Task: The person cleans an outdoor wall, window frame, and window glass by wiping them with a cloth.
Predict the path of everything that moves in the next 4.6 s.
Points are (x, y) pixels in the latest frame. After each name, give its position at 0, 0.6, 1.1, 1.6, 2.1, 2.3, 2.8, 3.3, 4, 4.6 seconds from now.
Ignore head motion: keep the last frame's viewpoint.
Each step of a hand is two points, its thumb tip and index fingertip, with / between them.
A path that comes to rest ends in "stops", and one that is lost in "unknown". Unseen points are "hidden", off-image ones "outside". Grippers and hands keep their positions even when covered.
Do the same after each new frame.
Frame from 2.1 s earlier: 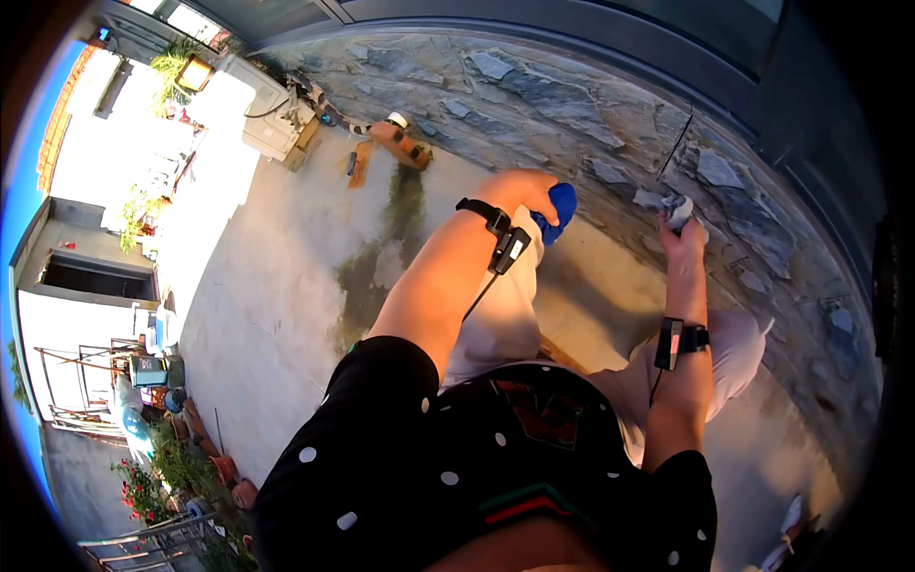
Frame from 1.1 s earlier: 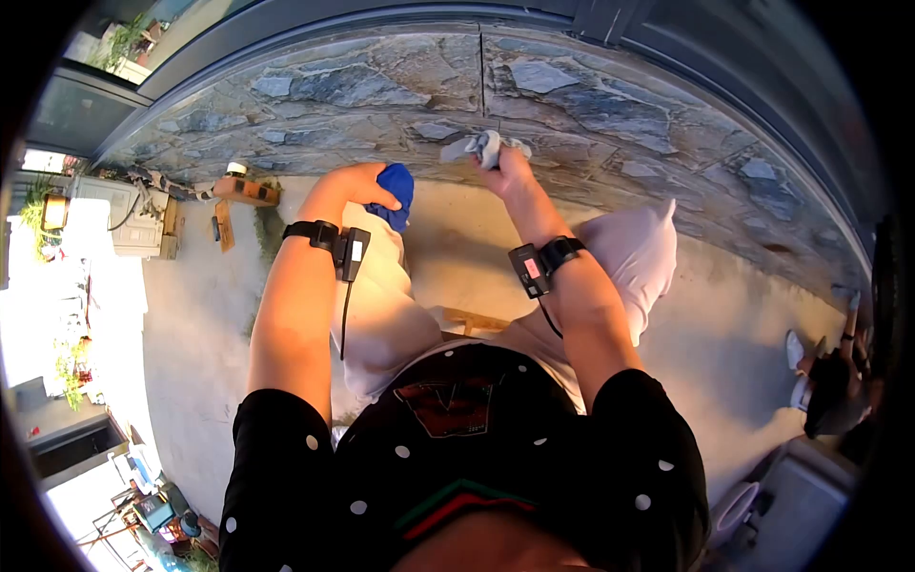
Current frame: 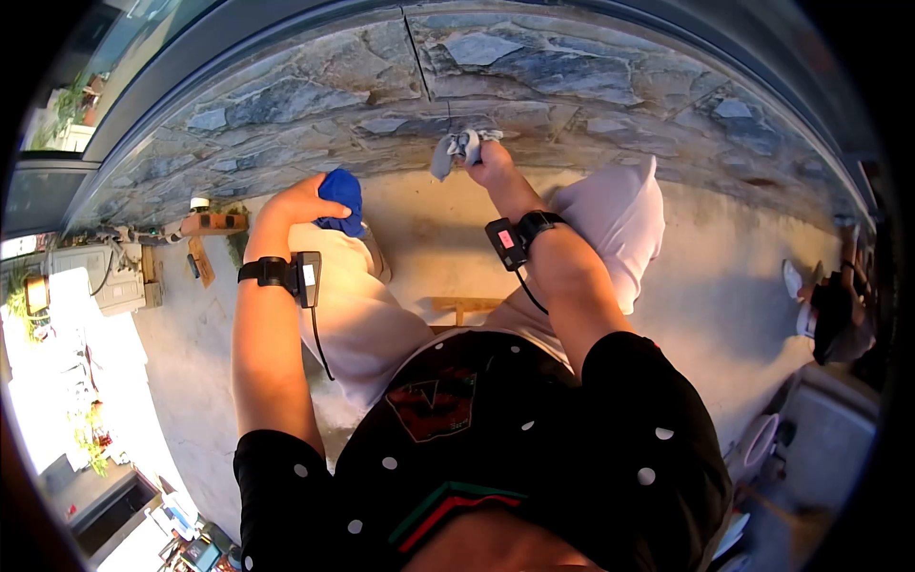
grey cloth: (462, 147) (418, 149) (539, 131) (392, 121) (558, 112) (422, 101) (638, 104) (452, 85) (465, 48) (656, 73)
blue cloth: (340, 200) (328, 211) (314, 216) (329, 210) (315, 215) (325, 213) (330, 204) (340, 202) (326, 209) (323, 210)
left hand: (347, 217)/(344, 187) (331, 224)/(329, 195) (320, 228)/(318, 200) (331, 223)/(330, 193) (321, 228)/(317, 199) (330, 226)/(327, 196) (338, 219)/(337, 190) (344, 217)/(339, 186) (333, 222)/(328, 198) (327, 223)/(325, 196)
right hand: (472, 138)/(466, 130) (425, 141)/(416, 135) (553, 124)/(544, 110) (414, 111)/(403, 98) (566, 110)/(561, 93) (440, 92)/(431, 77) (647, 99)/(645, 85) (476, 69)/(462, 60) (472, 81)/(466, 55) (625, 70)/(655, 57)

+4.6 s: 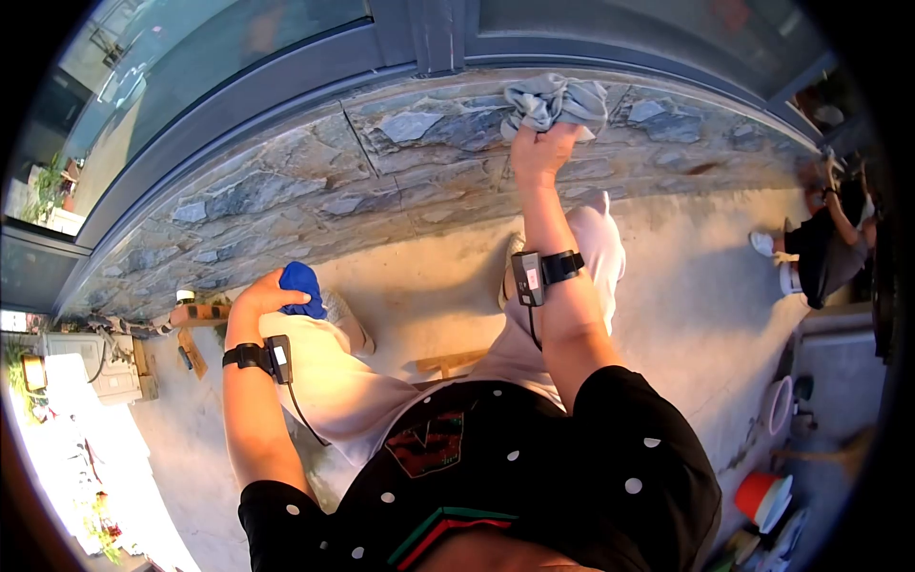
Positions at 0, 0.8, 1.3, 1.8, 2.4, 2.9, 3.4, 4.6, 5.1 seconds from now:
grey cloth: (555, 104) (562, 119) (305, 146) (347, 130) (189, 214) (337, 178) (241, 234) (151, 232) (281, 156)
blue cloth: (300, 289) (298, 292) (299, 294) (286, 306) (286, 309) (285, 311) (287, 308) (290, 303) (282, 308)
left hand: (305, 300)/(300, 276) (304, 303)/(298, 277) (305, 306)/(302, 284) (291, 322)/(281, 293) (288, 327)/(280, 303) stops
right hand: (529, 110)/(551, 90) (535, 125)/(571, 110) (303, 181)/(286, 165) (369, 161)/(342, 160) (213, 226)/(205, 229) (363, 178)/(340, 183) (259, 234)/(254, 233) (168, 227)/(168, 225) (308, 156)/(288, 150)

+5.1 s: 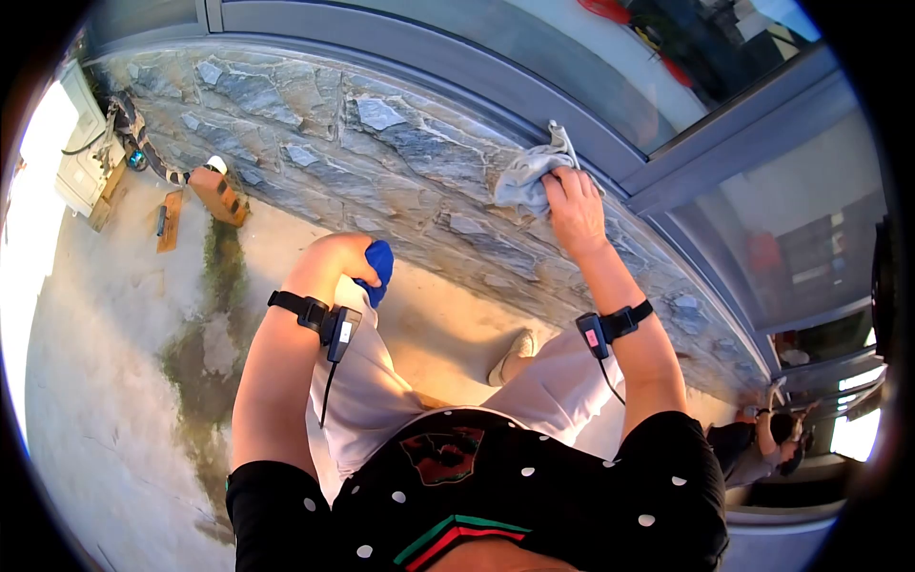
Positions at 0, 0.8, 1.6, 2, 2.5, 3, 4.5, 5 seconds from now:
grey cloth: (532, 172) (555, 200) (606, 192) (633, 229) (675, 274) (676, 288) (684, 309) (663, 297)
blue cloth: (377, 269) (385, 269) (380, 270) (387, 269) (394, 265) (455, 247) (563, 280) (564, 283)
left hand: (376, 286)/(371, 259) (385, 287)/(382, 252) (382, 288)/(377, 257) (389, 285)/(386, 258) (394, 280)/(390, 250) (452, 268)/(453, 222) (562, 297)/(563, 264) (563, 300)/(563, 263)
right hand: (550, 193)/(544, 175) (571, 198)/(576, 174) (603, 222)/(616, 191) (634, 255)/(641, 240) (658, 280)/(683, 284) (668, 301)/(685, 295) (682, 313)/(694, 316) (658, 301)/(673, 303)

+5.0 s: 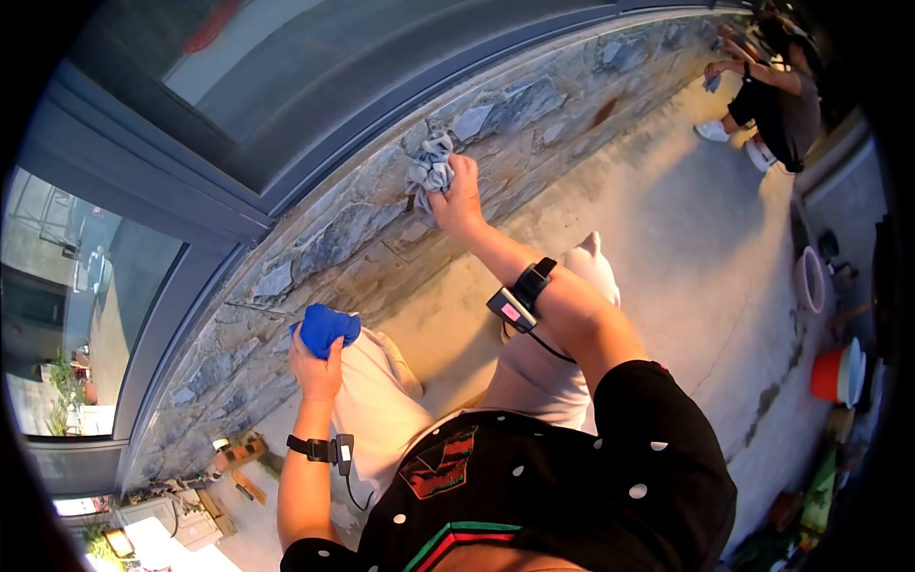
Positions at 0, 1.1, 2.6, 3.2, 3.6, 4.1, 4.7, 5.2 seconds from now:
grey cloth: (432, 169) (477, 179) (365, 299) (411, 248) (350, 303) (375, 264) (297, 405) (292, 417)
blue cloth: (326, 329) (300, 432) hidden hidden hidden (315, 528) (281, 427) (285, 351)
left hand: (341, 339)/(306, 322) (311, 433)/(316, 434) (369, 529)/(388, 522) (372, 534)/(394, 527) (371, 537)/(394, 530) (306, 523)/(324, 514) (258, 435)/(267, 402) (251, 412)/(257, 388)
right hand: (434, 177)/(450, 154) (481, 172)/(485, 169) (368, 282)/(357, 284) (411, 237)/(400, 236) (350, 278)/(335, 285) (374, 246)/(363, 248) (306, 438)/(263, 401) (299, 346)/(279, 328)

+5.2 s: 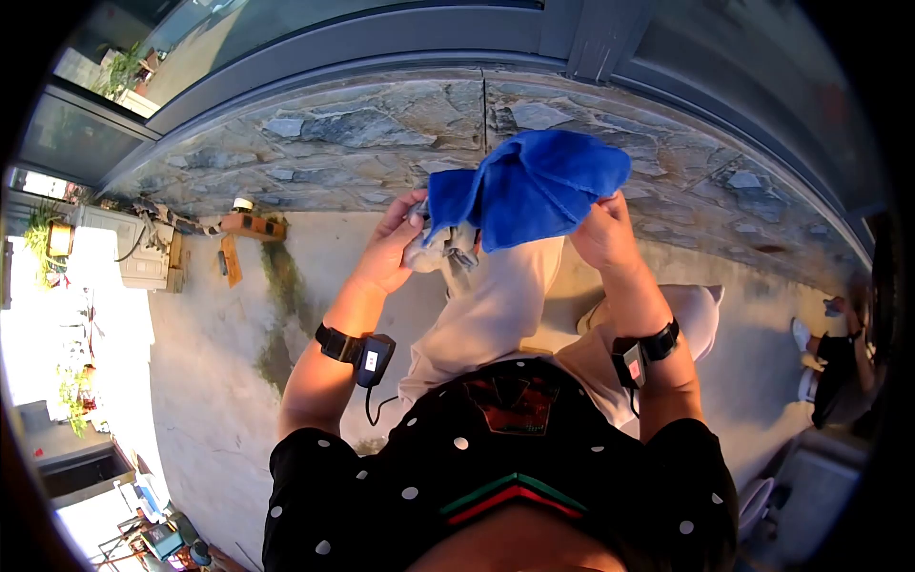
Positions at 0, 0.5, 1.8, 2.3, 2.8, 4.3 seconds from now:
grey cloth: (440, 246) (294, 130) (439, 114) (296, 130) (414, 112) (353, 130)
blue cloth: (532, 186) (675, 273) (680, 277) (677, 286) (661, 275) (658, 281)
left hand: (398, 203)/(423, 186) (307, 125)/(280, 124) (448, 129)/(436, 104) (310, 123)/(293, 121) (419, 128)/(416, 106) (368, 134)/(345, 122)
right hand: (577, 201)/(565, 165) (695, 294)/(690, 259) (695, 292)/(698, 263) (694, 295)/(697, 267) (678, 289)/(684, 257) (679, 301)/(689, 267)

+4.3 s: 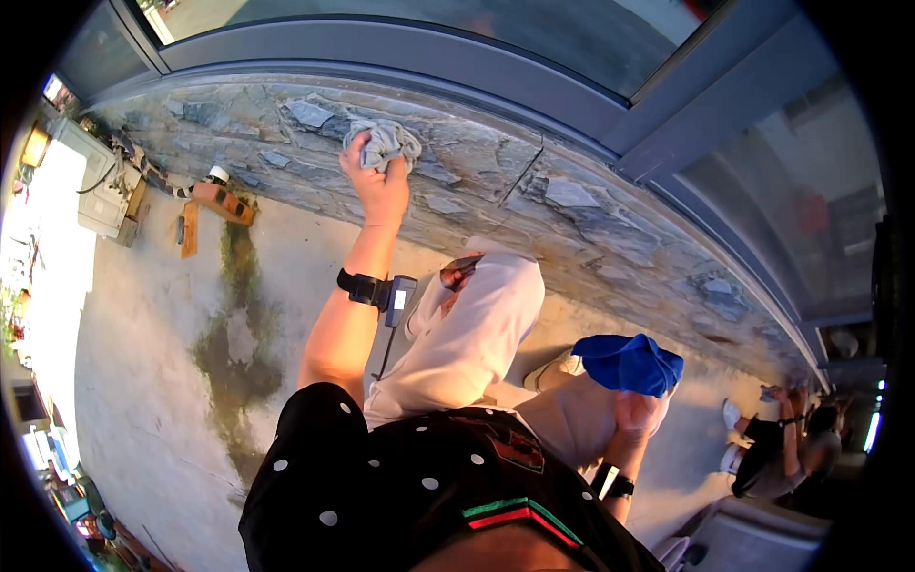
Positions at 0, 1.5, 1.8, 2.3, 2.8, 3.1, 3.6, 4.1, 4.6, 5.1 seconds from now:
grey cloth: (385, 144) (336, 123) (325, 128) (315, 147) (331, 117) (470, 168) (369, 124) (525, 174) (357, 100) (397, 93)
blue cloth: (629, 363) (621, 358) (611, 354) (611, 354) (615, 357) stops
left hand: (397, 154)/(380, 134) (346, 127)/(336, 111) (353, 133)/(337, 124) (320, 157)/(306, 145) (340, 125)/(332, 103) (458, 183)/(470, 156) (385, 132)/(358, 115) (512, 182)/(517, 152) (364, 109)/(338, 85) (397, 104)/(374, 75)
right hand: (645, 384)/(658, 355) (638, 382)/(641, 349) (630, 375)/(635, 345) (628, 377)/(631, 344) (633, 382)/(637, 352) (634, 383)/(635, 356) (635, 380)/(638, 352) (639, 382)/(638, 351) (637, 383)/(635, 358) (635, 388)/(635, 360)

